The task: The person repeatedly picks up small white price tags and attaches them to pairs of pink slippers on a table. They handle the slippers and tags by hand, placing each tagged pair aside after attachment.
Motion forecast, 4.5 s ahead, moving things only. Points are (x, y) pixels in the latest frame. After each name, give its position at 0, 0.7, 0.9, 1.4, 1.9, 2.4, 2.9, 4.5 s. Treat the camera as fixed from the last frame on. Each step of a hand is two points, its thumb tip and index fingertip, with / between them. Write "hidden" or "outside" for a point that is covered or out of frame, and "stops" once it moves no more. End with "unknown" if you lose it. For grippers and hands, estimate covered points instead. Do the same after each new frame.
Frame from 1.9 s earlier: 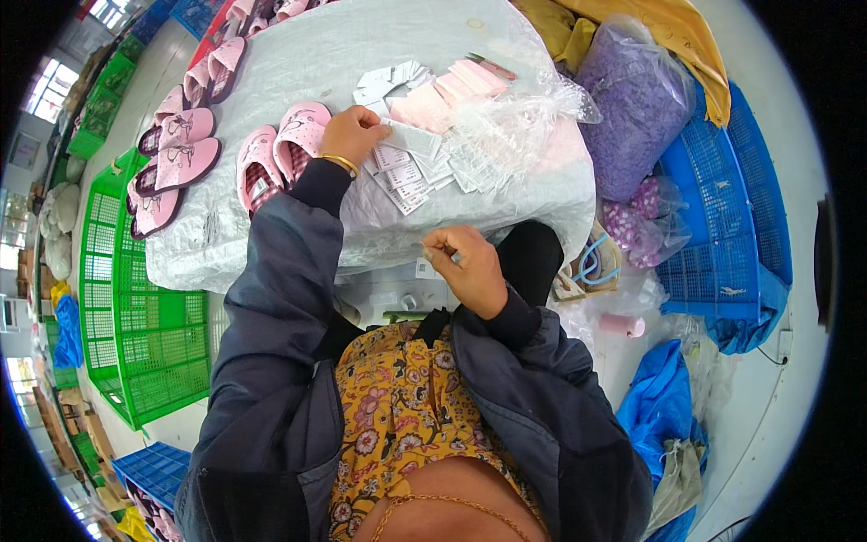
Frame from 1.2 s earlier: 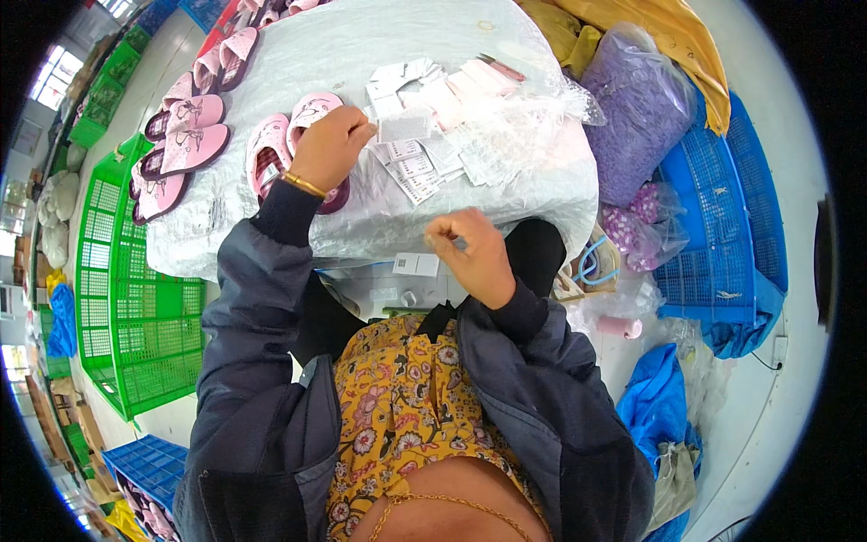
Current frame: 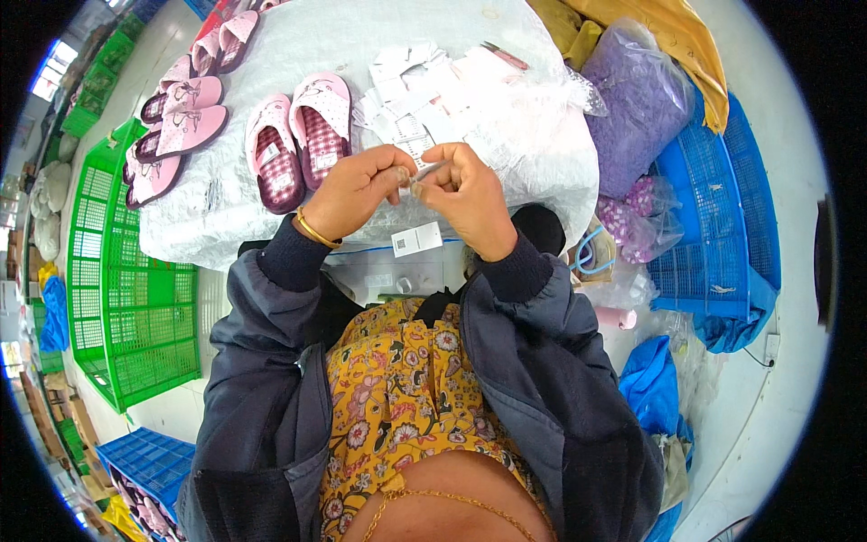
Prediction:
bunch of tags on a thread: (416, 240) (413, 251) (411, 245) (444, 234) (439, 232) (436, 230) (421, 235) (348, 230)
white paper tag: (427, 171) (390, 254) hidden hidden hidden hidden hidden hidden
small white QR tag: hidden hidden hidden hidden (388, 63) (408, 110) (426, 154) hidden
left hand: (404, 178)/(406, 175) (413, 208)/(414, 208) (405, 146)/(404, 139) (400, 78)/(384, 64) (379, 62)/(378, 62) (398, 116)/(416, 92) (411, 161)/(433, 124) (299, 129)/(306, 116)
right hand: (417, 190)/(426, 162) (420, 218)/(420, 204) (428, 216)/(427, 208) (453, 211)/(451, 206) (446, 214)/(445, 208) (449, 169)/(457, 145) (428, 164)/(435, 145) (309, 144)/(311, 139)

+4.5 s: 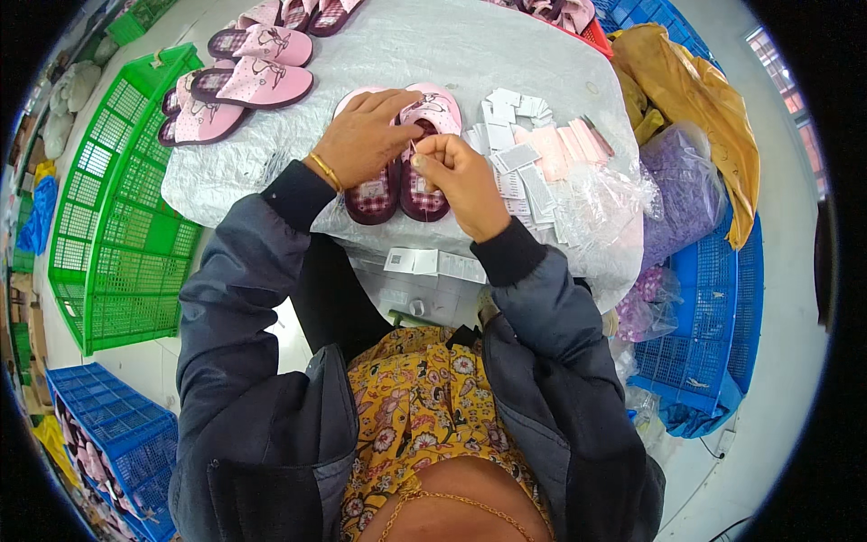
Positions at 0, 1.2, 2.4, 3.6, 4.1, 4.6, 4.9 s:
pair of pink slippers: (398, 160) (391, 161) (376, 147) (369, 151) (381, 139) stops
bunch of tags on a thread: (431, 264) (420, 261) (415, 248) (418, 251) (418, 251) (410, 246) (412, 239)
left hand: (402, 138)/(414, 128) (403, 144)/(410, 140) (366, 158)/(379, 139) (384, 146)/(387, 138) (370, 126)/(370, 119) (359, 119)/(356, 116) (360, 120)/(358, 117)
right hand: (418, 162)/(417, 157) (410, 162)/(427, 153) (396, 159)/(400, 147) (399, 157)/(404, 144) (445, 220)/(442, 203) (419, 232)/(418, 223) (422, 226)/(420, 221)

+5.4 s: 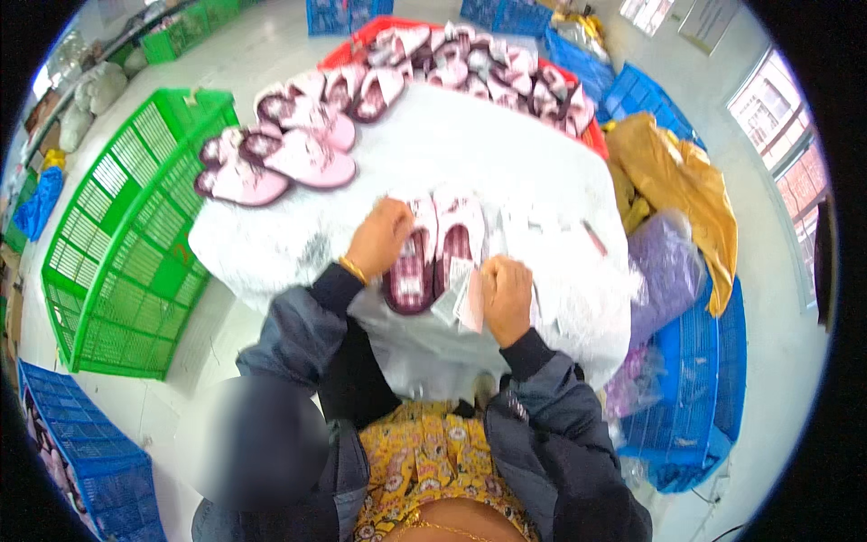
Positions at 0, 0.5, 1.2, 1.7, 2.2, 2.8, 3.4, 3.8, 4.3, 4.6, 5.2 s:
pair of pink slippers: (435, 248) (435, 248) (435, 248) (435, 248) (435, 248) (437, 247) (526, 71) (523, 78) hidden hidden hidden
pair of pink slippers: (303, 141) (303, 141) (303, 141) (303, 141) (303, 141) (303, 141) (303, 141) (310, 145) (337, 149) (424, 234) (423, 237)
bunch of tags on a thread: (462, 295) (452, 289) (450, 283) (445, 286) (446, 286) (460, 292) (513, 161) (536, 93) hidden hidden hidden
left hand: (409, 222)/(406, 219) (433, 221)/(432, 225) (444, 248)/(448, 243) (443, 252)/(445, 247) (435, 246)/(436, 241) (361, 218)/(359, 215) (358, 209)/(352, 197) (317, 121)/(290, 102) (300, 129)/(310, 134) (398, 213)/(413, 213) (406, 251)/(415, 249)
right hand: (483, 273)/(489, 268) (468, 264)/(475, 253) (457, 252)/(465, 241) (453, 259)/(457, 248) (452, 261)/(458, 246) (445, 234)/(448, 222) (547, 78)/(553, 76) (480, 212)/(479, 204) (510, 295)/(510, 286) (532, 297)/(536, 284) (532, 241)/(538, 220)

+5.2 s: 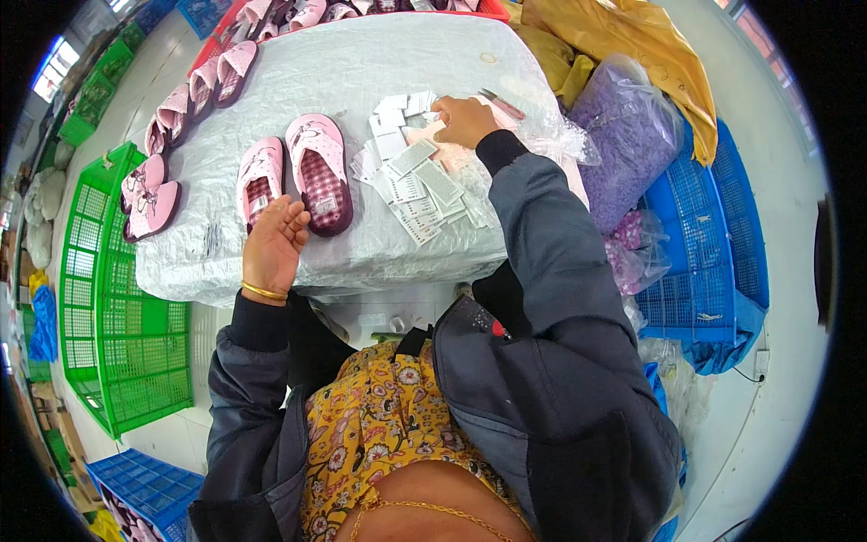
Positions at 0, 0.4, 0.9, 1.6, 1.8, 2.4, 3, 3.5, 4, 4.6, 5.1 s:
pink paper tag: (450, 141) (445, 136) (430, 169) (490, 180) (491, 178) (498, 208) (515, 220) (497, 247) (460, 299) (436, 296) (450, 293)
white barcode tag: hidden hidden hidden hidden hidden hidden hidden hidden hidden (395, 209) (394, 233)
left hand: (275, 206)/(289, 199) (300, 206)/(312, 200) (430, 163)/(429, 156) (499, 160)/(501, 164) (498, 162)/(501, 163) (499, 201)/(497, 204) (501, 229)/(509, 218) (497, 244)/(504, 239) (453, 259)/(448, 257) (388, 202)/(398, 187) (379, 263)/(388, 255)
right hand: (436, 136)/(437, 112) (433, 112)/(438, 107) (443, 146)/(442, 133) (468, 248)/(471, 241) (460, 290)/(461, 283) (536, 225)/(538, 202) (531, 229)/(530, 214) (518, 241)/(515, 235) (478, 271)/(484, 259) (463, 267)/(464, 253) (444, 249)/(446, 247)

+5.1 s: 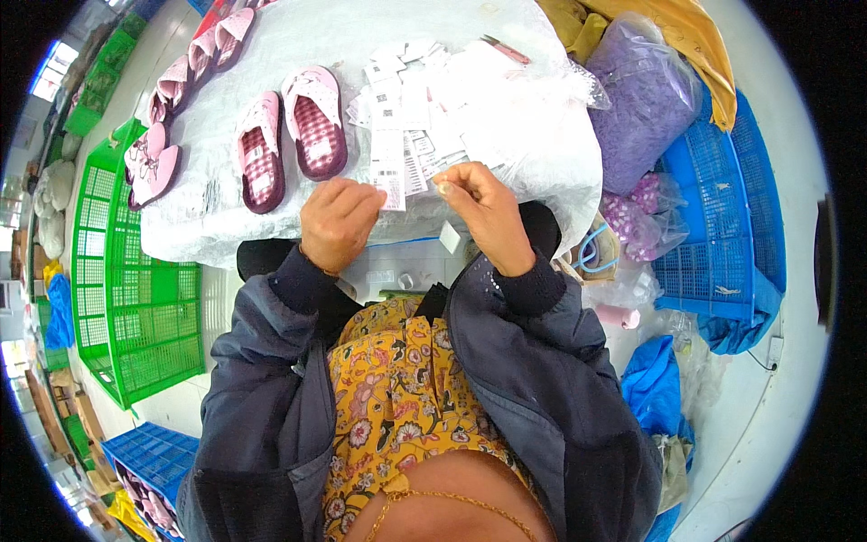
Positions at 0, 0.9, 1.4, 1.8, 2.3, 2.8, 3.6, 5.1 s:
pink paper tag: (450, 237) hidden hidden hidden (421, 276) hidden hidden hidden
white barcode tag: (389, 173) (377, 237) (385, 246) (382, 226) (386, 223) (387, 258) (435, 252) (450, 242)
white paper tag: hidden hidden hidden hidden hidden hidden (417, 109) (430, 157)
left hand: (373, 205)/(382, 196) (379, 236)/(382, 225) (383, 224)/(380, 219) (378, 218)/(377, 216) (385, 229)/(377, 224) (389, 228)/(392, 236) (400, 111)/(423, 90) (417, 175)/(413, 162)
right hand: (443, 190)/(445, 187) (397, 214)/(398, 202) (404, 224)/(405, 214) (402, 225)/(407, 204) (402, 226)/(404, 210) (399, 242)/(402, 232) (440, 214)/(443, 210) (454, 169)/(456, 152)

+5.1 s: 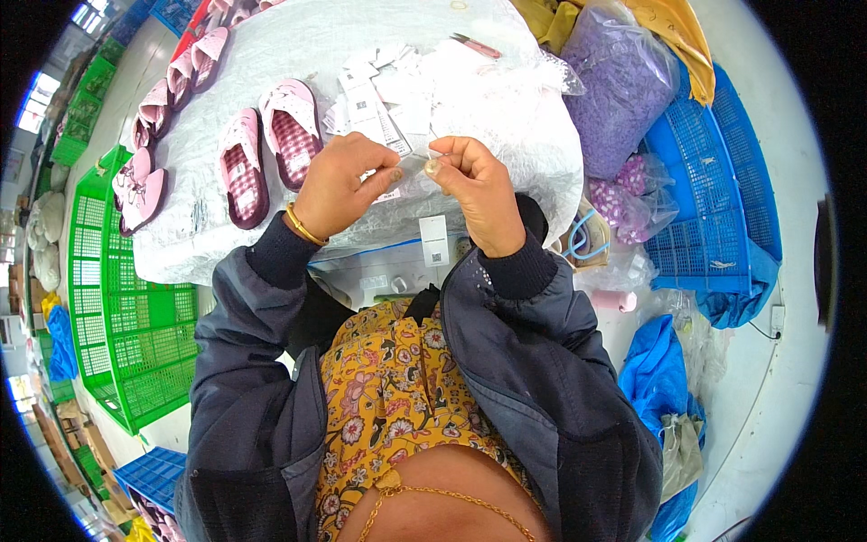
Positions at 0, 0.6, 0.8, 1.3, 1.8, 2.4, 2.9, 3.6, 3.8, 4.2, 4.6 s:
pair of pink slippers: (267, 150) (267, 150) (267, 150) (267, 150) (267, 150) (267, 150) (267, 150) (267, 150) (267, 150) (271, 155) (290, 163)
white barcode tag: (433, 240) (415, 265) (405, 257) hidden hidden (430, 234) (424, 238) (365, 247) (342, 264) (339, 252) (351, 259)
white paper tag: (406, 159) (404, 204) hidden hidden hidden hidden hidden hidden hidden hidden hidden
small white QR tag: hidden hidden hidden hidden (366, 64) (383, 112) (415, 145) (355, 220) (338, 243) hidden hidden
left hand: (395, 177)/(391, 165) (397, 201)/(392, 198) (400, 203)/(396, 203) (371, 74)/(359, 67) (366, 66)/(361, 69) (369, 117)/(377, 102) (389, 156)/(402, 134) (332, 209)/(338, 199) (329, 219)/(334, 208) (258, 151)/(278, 133) (266, 150)/(270, 136)
right hand: (430, 168)/(432, 151) (414, 209)/(418, 195) (409, 214)/(411, 202) (415, 219)/(417, 212) (420, 219)/(421, 212) (415, 166)/(426, 139) (405, 161)/(416, 137) (390, 242)/(383, 206) (353, 214)/(355, 211) (325, 220)/(328, 217) (308, 212)/(310, 203)

